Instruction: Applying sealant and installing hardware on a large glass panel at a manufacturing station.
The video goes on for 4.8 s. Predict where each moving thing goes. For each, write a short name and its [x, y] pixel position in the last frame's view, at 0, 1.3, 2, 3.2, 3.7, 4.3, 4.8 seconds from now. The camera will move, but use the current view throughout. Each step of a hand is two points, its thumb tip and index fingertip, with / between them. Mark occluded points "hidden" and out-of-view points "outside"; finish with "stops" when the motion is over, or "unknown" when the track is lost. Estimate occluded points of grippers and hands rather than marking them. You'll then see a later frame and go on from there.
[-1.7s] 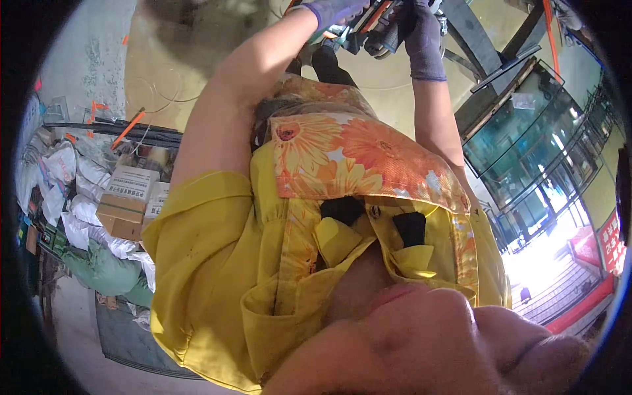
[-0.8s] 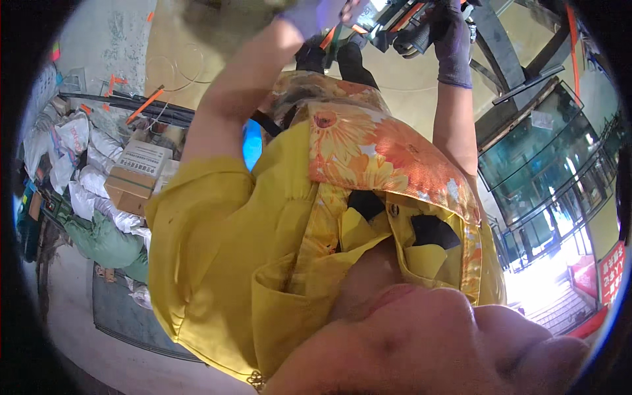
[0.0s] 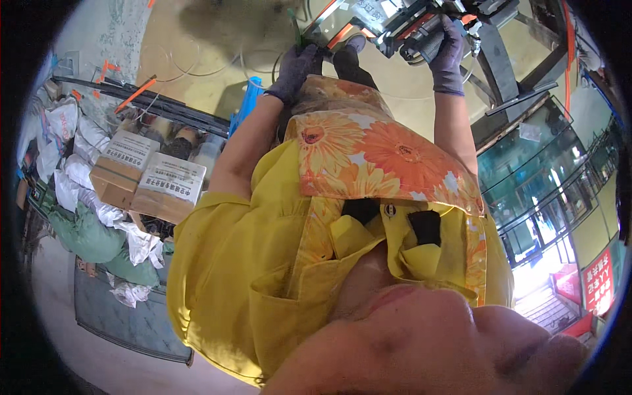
black and grey handheld strapping tool: [420, 33] [423, 135] [387, 156] [382, 132] [458, 89] [488, 26] [486, 66]
green plastic strap: [297, 32] [312, 22] [284, 14] [256, 2] [219, 57] [301, 105] [413, 106]
left hand: [314, 46]/[315, 48] [326, 47]/[321, 50] [301, 33]/[297, 31] [276, 16]/[280, 23] [241, 58]/[245, 64] [311, 93]/[333, 86] [353, 71]/[389, 69]
right hand: [447, 20]/[437, 11] [425, 151]/[411, 141] [388, 166]/[376, 156] [384, 146]/[369, 135] [440, 114]/[437, 107] [481, 49]/[480, 43] [450, 113]/[442, 83]

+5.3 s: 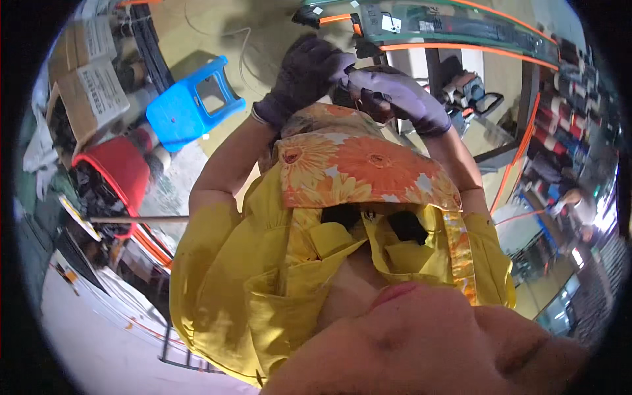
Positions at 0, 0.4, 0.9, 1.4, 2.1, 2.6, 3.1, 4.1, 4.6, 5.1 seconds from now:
black and grey handheld strapping tool: [468, 99] [468, 99] [468, 99] [468, 99] [468, 99] [468, 99] [468, 99] [468, 99] [491, 113] [445, 75]
green plastic strap: [354, 71] [254, 111] [376, 118] [377, 111] [295, 36] [341, 42] [257, 75] [316, 61] stops
left hand: [337, 74]/[349, 57] [222, 67]/[225, 72] [369, 71]/[371, 73] [372, 64]/[378, 69] [375, 33]/[378, 34] [363, 12]/[370, 21] [301, 95]/[302, 90] outside [331, 12]/[320, 8] [320, 17]/[315, 24]
right hand: [362, 76]/[361, 99] [407, 56]/[399, 62] [379, 37]/[365, 29] [397, 38]/[382, 29] [385, 38]/[374, 27] [406, 29]/[393, 11] [330, 77]/[316, 81] [375, 152]/[377, 150] [482, 94]/[475, 96] [439, 145]/[430, 141]

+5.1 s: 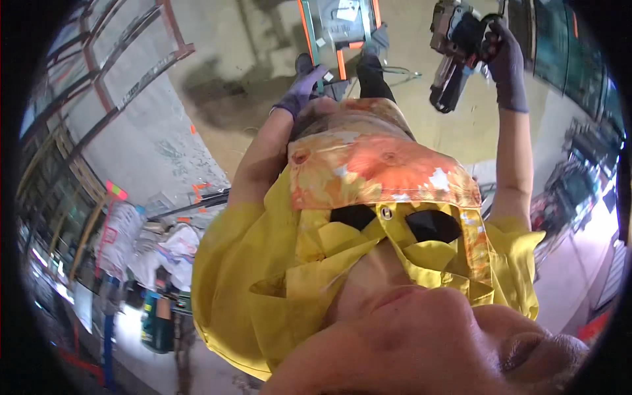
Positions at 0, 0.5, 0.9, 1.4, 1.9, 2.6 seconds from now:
black and grey handheld strapping tool: [457, 47] [394, 148] [359, 165] [365, 174] [372, 172] [372, 172]
left hand: [323, 69]/[326, 68] [333, 57]/[307, 35] [346, 43]/[297, 13] [310, 17]/outside [302, 21]/[303, 25] [308, 14]/[306, 16]
right hand: [497, 22]/[490, 28] [415, 164]/[411, 166] [379, 185]/[378, 186] [382, 182]/[379, 182] [349, 84]/[350, 81] [332, 37]/[328, 43]

